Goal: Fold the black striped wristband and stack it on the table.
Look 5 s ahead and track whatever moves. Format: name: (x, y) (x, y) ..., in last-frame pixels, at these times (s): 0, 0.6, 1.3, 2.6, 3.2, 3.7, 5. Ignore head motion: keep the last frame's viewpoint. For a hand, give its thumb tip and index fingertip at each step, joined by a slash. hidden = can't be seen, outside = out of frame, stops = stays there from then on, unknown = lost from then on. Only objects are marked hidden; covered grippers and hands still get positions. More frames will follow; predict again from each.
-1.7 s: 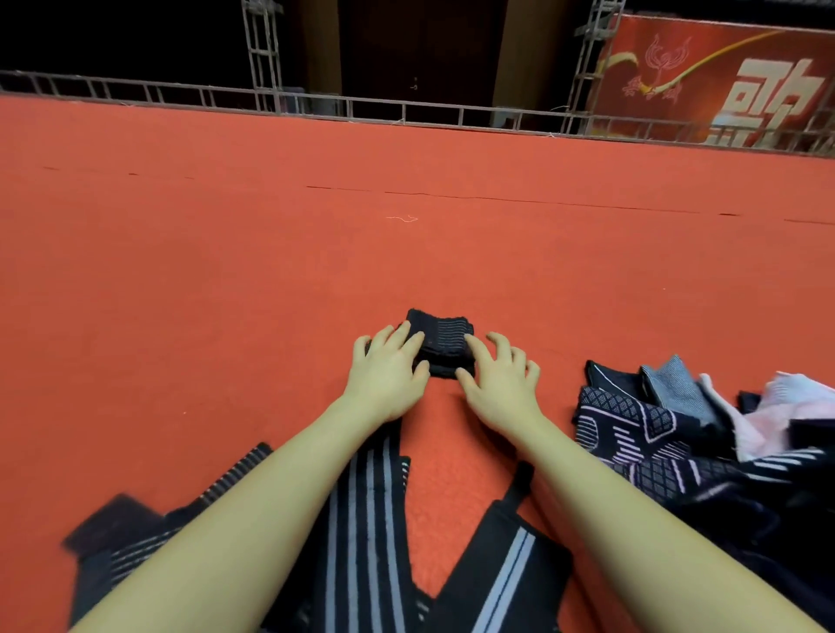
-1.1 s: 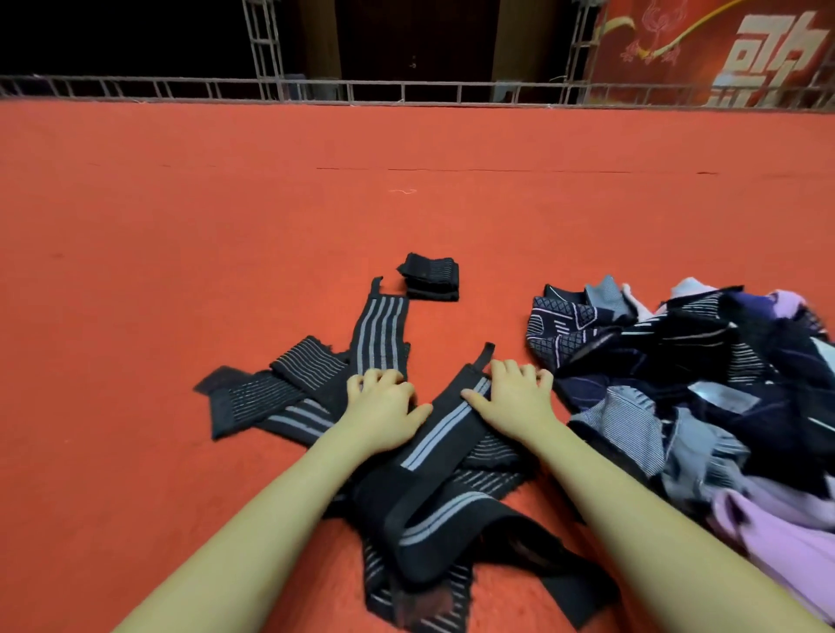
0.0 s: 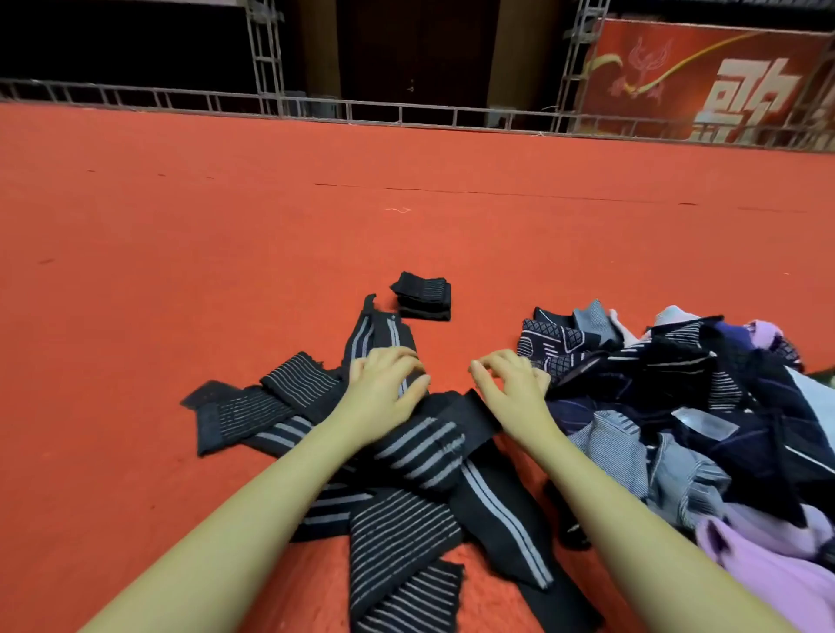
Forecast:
black wristband with two grey stripes: (476, 450) (477, 480) (482, 457) (451, 466) (460, 451) (475, 459) (551, 419)
black wristband with four grey stripes: (411, 444) (379, 449) stops
left hand: (425, 369)/(427, 369) (467, 441)/(463, 425) (452, 413)/(455, 406) (443, 439)/(411, 462) (443, 458)/(436, 412) (513, 530)/(537, 492) (521, 356)/(520, 340)
right hand: (471, 361)/(467, 374) (478, 411)/(473, 435) (483, 375)/(478, 393) (460, 389)/(462, 407) (474, 412)/(480, 398) (532, 560)/(560, 548) (575, 375)/(588, 381)

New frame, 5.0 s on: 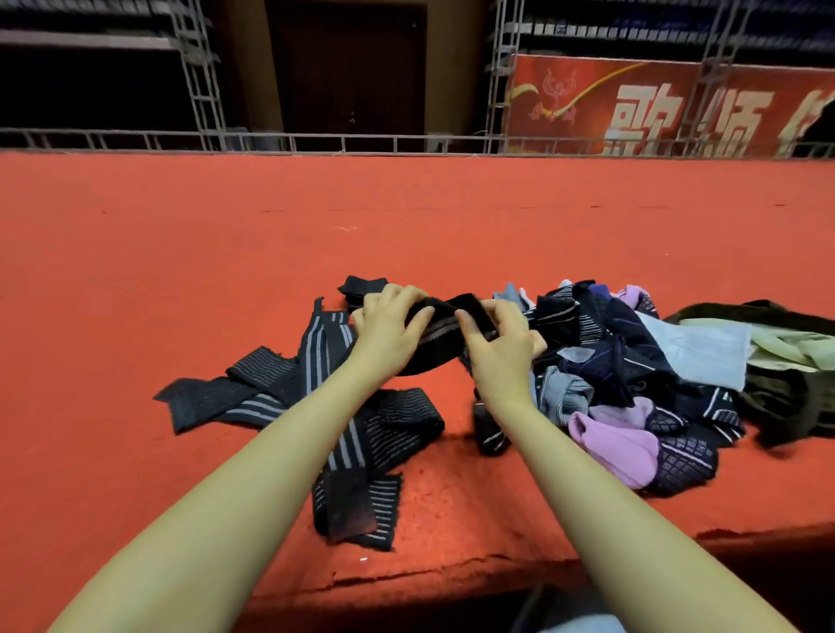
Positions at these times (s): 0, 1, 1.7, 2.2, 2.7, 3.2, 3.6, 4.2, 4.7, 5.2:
black wristband with two grey stripes: (441, 333) (440, 342) (386, 339) (367, 340) (408, 309) (465, 337) (457, 323) (407, 327) (385, 343) (384, 352)
left hand: (427, 304)/(427, 295) (421, 293)/(421, 306) (354, 279)/(348, 288) (308, 304)/(301, 308) (343, 290)/(338, 296) (421, 310)/(414, 311) (395, 292)/(390, 297) (334, 314)/(329, 324) (340, 355)/(333, 358) (340, 352)/(338, 354)
right hand: (461, 308)/(469, 310) (461, 283)/(458, 280) (422, 326)/(434, 312) (384, 332)/(391, 313) (433, 284)/(427, 278) (522, 337)/(507, 329) (506, 314)/(508, 312) (445, 320)/(431, 306) (402, 334)/(410, 315) (391, 373)/(400, 361)

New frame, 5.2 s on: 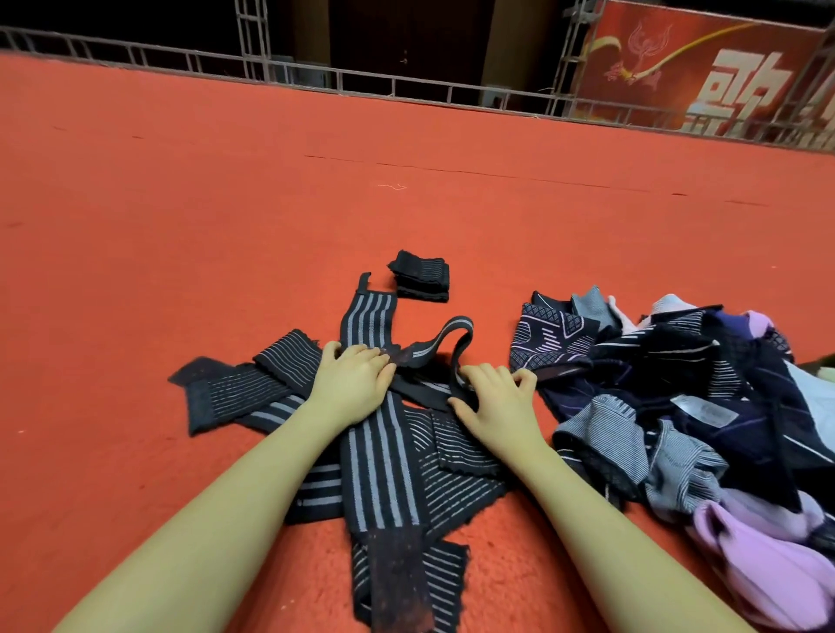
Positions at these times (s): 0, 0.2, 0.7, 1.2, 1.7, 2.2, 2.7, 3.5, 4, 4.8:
black wristband with two grey stripes: (444, 365) (453, 363) (477, 368) (485, 403) (493, 406) (509, 364) (502, 376) (455, 373) (462, 367) (470, 365)
left hand: (390, 359)/(386, 356) (400, 365)/(403, 340) (431, 373)/(436, 353) (456, 399)/(450, 380) (476, 412)/(475, 389) (488, 410)/(491, 385) (474, 403)/(470, 359) (431, 380)/(441, 368) (445, 353)/(435, 352) (445, 361)/(443, 315)
right hand: (451, 396)/(462, 380) (492, 366)/(489, 329) (548, 412)/(520, 369) (527, 409)/(531, 425) (519, 418)/(560, 407) (558, 348)/(566, 329) (552, 354)/(560, 345) (471, 351)/(471, 353) (484, 359)/(484, 363) (486, 366)/(499, 357)

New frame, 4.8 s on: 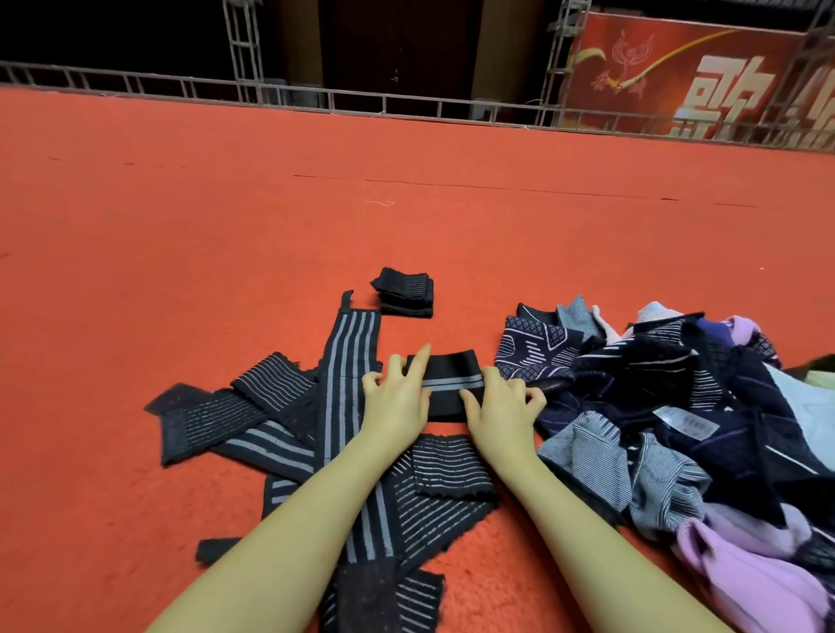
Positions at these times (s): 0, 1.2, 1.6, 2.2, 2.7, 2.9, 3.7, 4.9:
black wristband with two grey stripes: (450, 384) (411, 263) (404, 279) (404, 287) (403, 278) stops
black wristband with four grey stripes: (344, 418) (344, 418) (344, 418) (344, 418) (344, 418) (344, 418) (356, 459) (456, 392)
left hand: (425, 380)/(422, 334) (390, 256)/(376, 221) (390, 271)/(378, 258) (399, 287)/(394, 274) (384, 300)/(384, 264) (369, 340)/(361, 318) (313, 353)/(304, 351) (424, 382)/(407, 348)
right hand: (466, 384)/(480, 374) (425, 267)/(434, 238) (422, 283)/(428, 270) (415, 291)/(417, 281) (412, 307)/(429, 294) (399, 343)/(403, 333) (357, 406)/(367, 406) (515, 360)/(523, 349)

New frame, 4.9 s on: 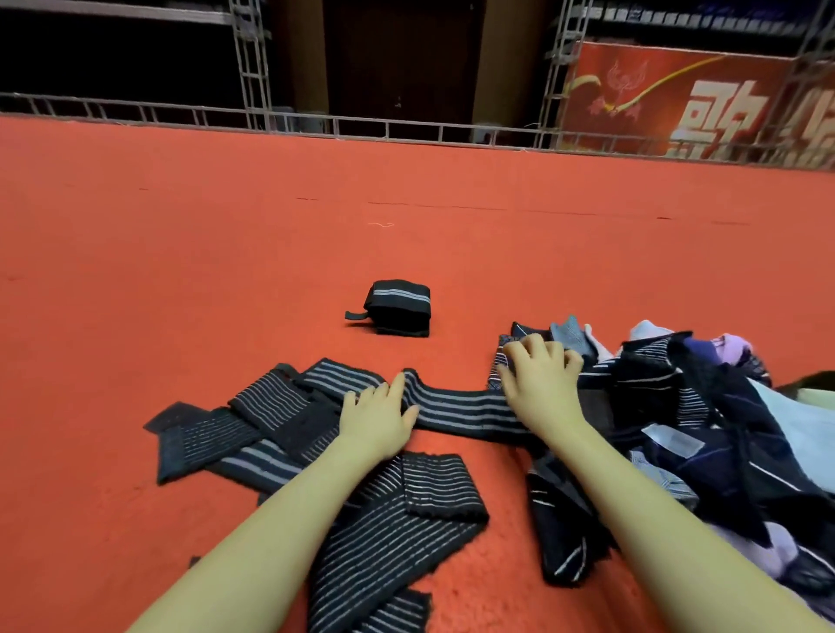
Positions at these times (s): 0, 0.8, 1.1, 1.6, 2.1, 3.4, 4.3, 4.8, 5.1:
black wristband with four grey stripes: (450, 410) (419, 402) (477, 388) (458, 383) (466, 396) (411, 400) (435, 383) (448, 398) (420, 393)
left hand: (416, 400)/(400, 366) (535, 395)/(542, 365) (519, 345)/(524, 342) (500, 313)/(507, 299) (455, 421)/(443, 399) (343, 367)/(331, 364) (409, 407)/(400, 383) (415, 408)/(415, 400) (387, 407)/(392, 398)
right hand: (505, 377)/(512, 367) (560, 406)/(567, 390) (544, 359)/(557, 330) (536, 334)/(548, 337) (576, 319)/(578, 313) (390, 392)/(406, 390) (471, 376)/(487, 370) (476, 372)/(482, 367) (403, 408)/(410, 399)

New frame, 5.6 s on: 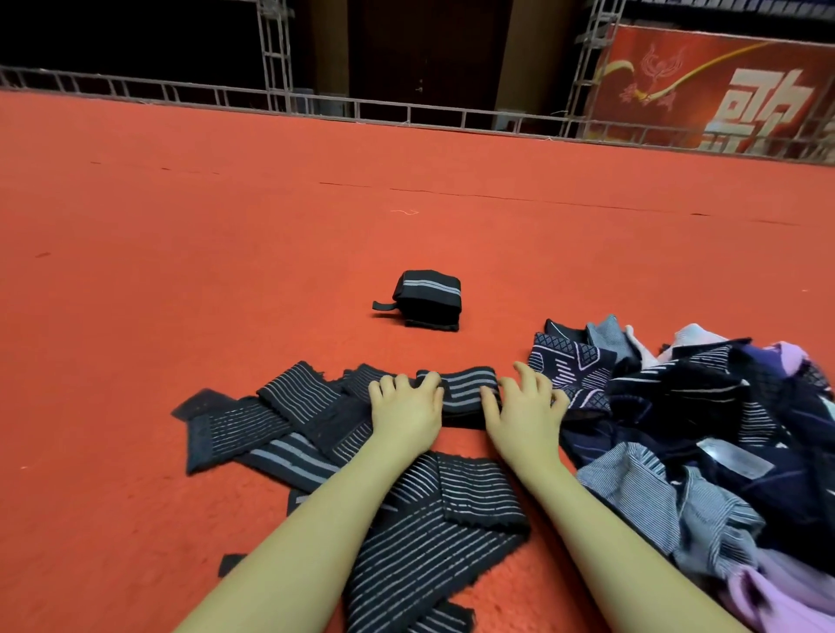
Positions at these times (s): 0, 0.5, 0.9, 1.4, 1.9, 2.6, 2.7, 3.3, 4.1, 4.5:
black wristband with four grey stripes: (463, 394) (467, 393) (469, 389) (464, 388) (476, 374) (511, 292) (513, 294) (501, 311) stops
left hand: (437, 386)/(430, 379) (446, 391)/(444, 359) (451, 390)/(433, 347) (450, 383)/(445, 356) (450, 381)/(456, 348) (501, 280)/(501, 261) (502, 283)/(502, 267) (491, 317)/(489, 296) (451, 349)/(449, 323) (422, 460)/(418, 436)
right hand: (487, 388)/(500, 396) (478, 403)/(498, 402) (492, 395)/(497, 389) (476, 377)/(493, 358) (490, 376)/(506, 362) (528, 284)/(536, 283) (528, 286)/(538, 287) (507, 316)/(510, 303) (494, 335)/(487, 322) (434, 499)/(445, 446)

